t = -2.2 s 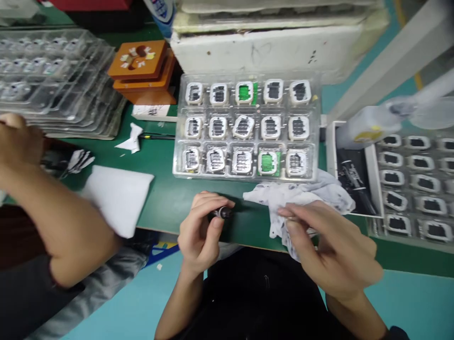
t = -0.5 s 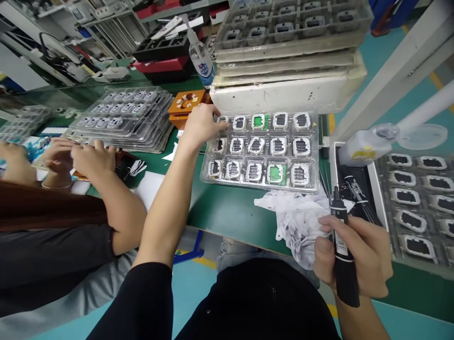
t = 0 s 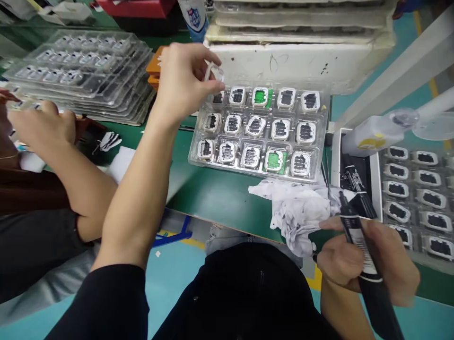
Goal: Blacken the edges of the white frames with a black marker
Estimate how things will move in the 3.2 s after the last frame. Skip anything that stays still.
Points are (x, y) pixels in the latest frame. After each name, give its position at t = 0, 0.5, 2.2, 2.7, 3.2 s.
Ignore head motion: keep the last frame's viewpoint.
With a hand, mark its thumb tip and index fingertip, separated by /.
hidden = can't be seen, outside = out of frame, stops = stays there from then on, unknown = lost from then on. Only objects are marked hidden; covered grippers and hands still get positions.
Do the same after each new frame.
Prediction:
black marker: (349, 253) (349, 264) hidden (307, 246) (306, 244)
white square frame: (215, 76) (259, 199) (269, 206) stops
left hand: (235, 81)/(218, 68) (273, 202)/(267, 190) (274, 211)/(276, 195) stops

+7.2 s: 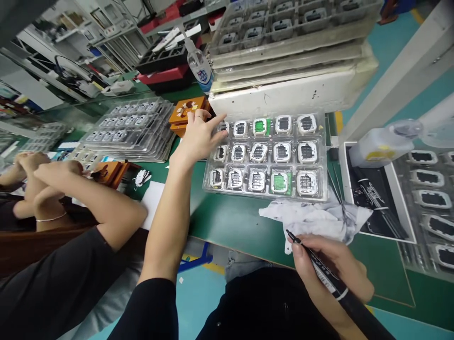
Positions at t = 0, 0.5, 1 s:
black marker: (336, 288) (340, 294) (345, 297)
white square frame: (240, 128) (242, 128) (240, 182)
left hand: (224, 134)/(224, 118) (242, 132)/(241, 124) (252, 177)/(245, 169)

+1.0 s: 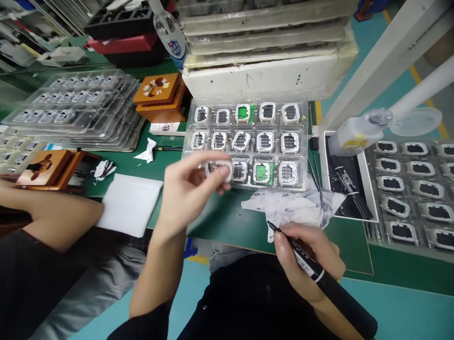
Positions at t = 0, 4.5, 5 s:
white square frame: (219, 171) (251, 218) (247, 217)
left hand: (232, 166)/(225, 156) (259, 221)/(255, 227) (265, 227)/(259, 220)

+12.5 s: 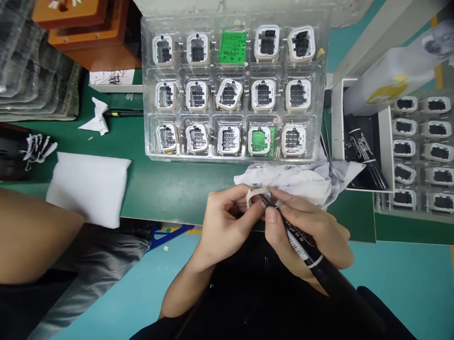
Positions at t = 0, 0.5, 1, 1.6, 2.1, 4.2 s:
black marker: (316, 262) (315, 260) (329, 271) (356, 264) (352, 257) (337, 261)
white square frame: (258, 198) (258, 198) (258, 198) (241, 109) hidden (223, 31)
white square frame: (267, 42) (267, 42) (267, 42) (267, 42) (267, 42) (254, 195)
left hand: (275, 206)/(257, 216) (272, 204)/(254, 217) (282, 207)/(266, 209) (265, 111)/(247, 87) (248, 38)/(245, 47) (271, 194)/(269, 195)
right hand: (263, 204)/(273, 213) (267, 206)/(272, 213) (275, 210)/(272, 217) (296, 214)/(319, 214) (300, 211)/(317, 210) (281, 210)/(276, 212)

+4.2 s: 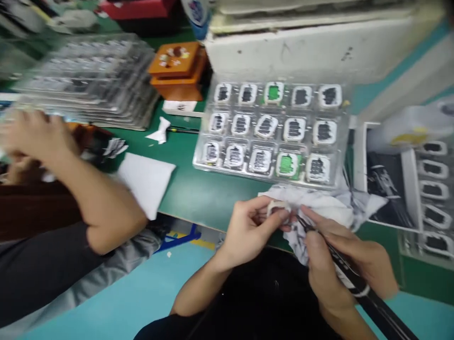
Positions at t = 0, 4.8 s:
white square frame: (279, 211) (284, 184)
left hand: (296, 212)/(292, 214) (300, 187)/(294, 185)

